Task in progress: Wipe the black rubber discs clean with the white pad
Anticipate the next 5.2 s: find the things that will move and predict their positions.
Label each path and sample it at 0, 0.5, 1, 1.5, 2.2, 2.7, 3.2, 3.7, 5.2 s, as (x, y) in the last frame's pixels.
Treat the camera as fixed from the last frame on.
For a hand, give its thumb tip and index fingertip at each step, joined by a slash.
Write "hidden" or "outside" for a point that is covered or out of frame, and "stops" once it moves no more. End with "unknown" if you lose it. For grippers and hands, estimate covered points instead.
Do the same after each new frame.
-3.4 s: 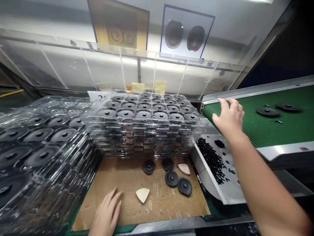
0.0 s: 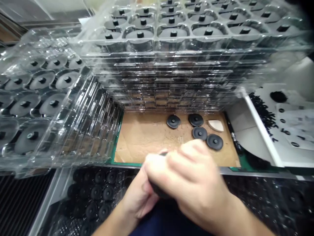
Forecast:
black rubber disc: hidden (164, 173) (155, 162) (150, 151) (153, 153) (152, 162) (158, 160) (159, 171) (158, 164)
white triangular pad: hidden (184, 143) (147, 160) (176, 150) (169, 141) (150, 176) (171, 165) hidden (150, 177)
right hand: (167, 173)/(153, 172) (177, 148)/(166, 143) (172, 166)/(157, 162) (175, 146)/(171, 145) (169, 143)/(166, 134) (153, 167)/(142, 165) (173, 164)/(163, 163) (163, 156)/(149, 158) (164, 179)/(149, 170)

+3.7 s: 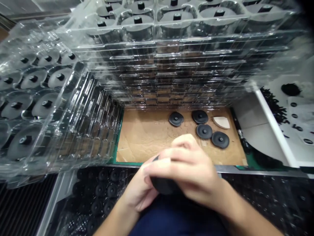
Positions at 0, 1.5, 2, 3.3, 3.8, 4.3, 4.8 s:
black rubber disc: (163, 176) (162, 168) (157, 171) (162, 166) (158, 163) (160, 164) (159, 171)
white triangular pad: hidden (154, 186) (173, 139) (161, 148) (184, 149) (147, 173) (173, 137)
left hand: (165, 177)/(171, 156) (165, 176)/(165, 148) (152, 179)/(160, 150) (158, 176)/(163, 149) (154, 173)/(156, 145) (162, 170)/(164, 149) (151, 181)/(160, 148)
right hand: (168, 161)/(152, 163) (169, 188)/(153, 177) (178, 140)/(168, 136) (172, 150)/(156, 151) (181, 151)/(175, 141) (162, 182)/(144, 174) (181, 138)/(170, 134)

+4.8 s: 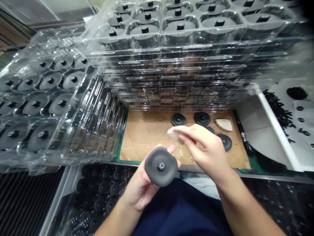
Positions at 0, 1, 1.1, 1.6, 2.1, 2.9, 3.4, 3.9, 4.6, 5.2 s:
black rubber disc: (161, 167) (163, 175) (163, 176) (163, 168) (157, 155) (161, 162) (165, 167) (163, 179) (160, 173) (157, 169)
white triangular pad: (175, 136) (155, 166) (181, 159) (196, 157) (178, 154) (152, 149) (176, 162) (165, 165) (144, 170) (174, 156)
right hand: (182, 137)/(171, 133) (178, 173)/(159, 173) (190, 160)/(175, 157) (193, 164)/(182, 154) (181, 156)/(176, 151) (161, 159)/(151, 149) (186, 163)/(173, 155) (162, 167)/(145, 172) (169, 168)/(152, 165) (179, 154)/(173, 151)

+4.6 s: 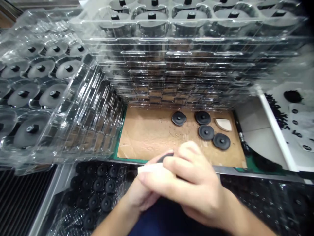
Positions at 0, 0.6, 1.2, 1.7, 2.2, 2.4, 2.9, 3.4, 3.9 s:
black rubber disc: (163, 173) (161, 169) (161, 165) (167, 169) (168, 173) (161, 168) (169, 171) (169, 162) (168, 156)
white triangular pad: (150, 170) (174, 155) (165, 182) (175, 158) (167, 150) (179, 152) (195, 154) (174, 156) (193, 147)
right hand: (176, 169)/(158, 165) (179, 153)/(174, 150) (163, 182)/(151, 177) (191, 166)/(174, 159) (182, 154)/(165, 153) (184, 152)/(175, 148) (197, 156)/(190, 147) (185, 158)/(173, 155) (191, 149)/(184, 138)

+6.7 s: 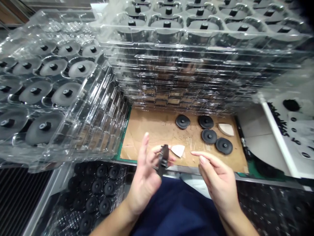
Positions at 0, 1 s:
black rubber disc: (163, 161) (198, 214)
left hand: (157, 173)/(146, 136) outside/(184, 156)
right hand: (198, 157)/(190, 153) (214, 235)/(213, 221)

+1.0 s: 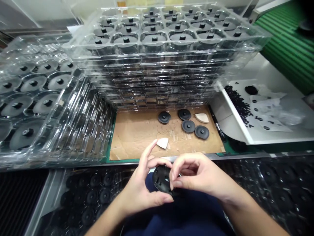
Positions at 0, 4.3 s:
right hand: (173, 191)/(173, 181) (233, 164)/(183, 135)

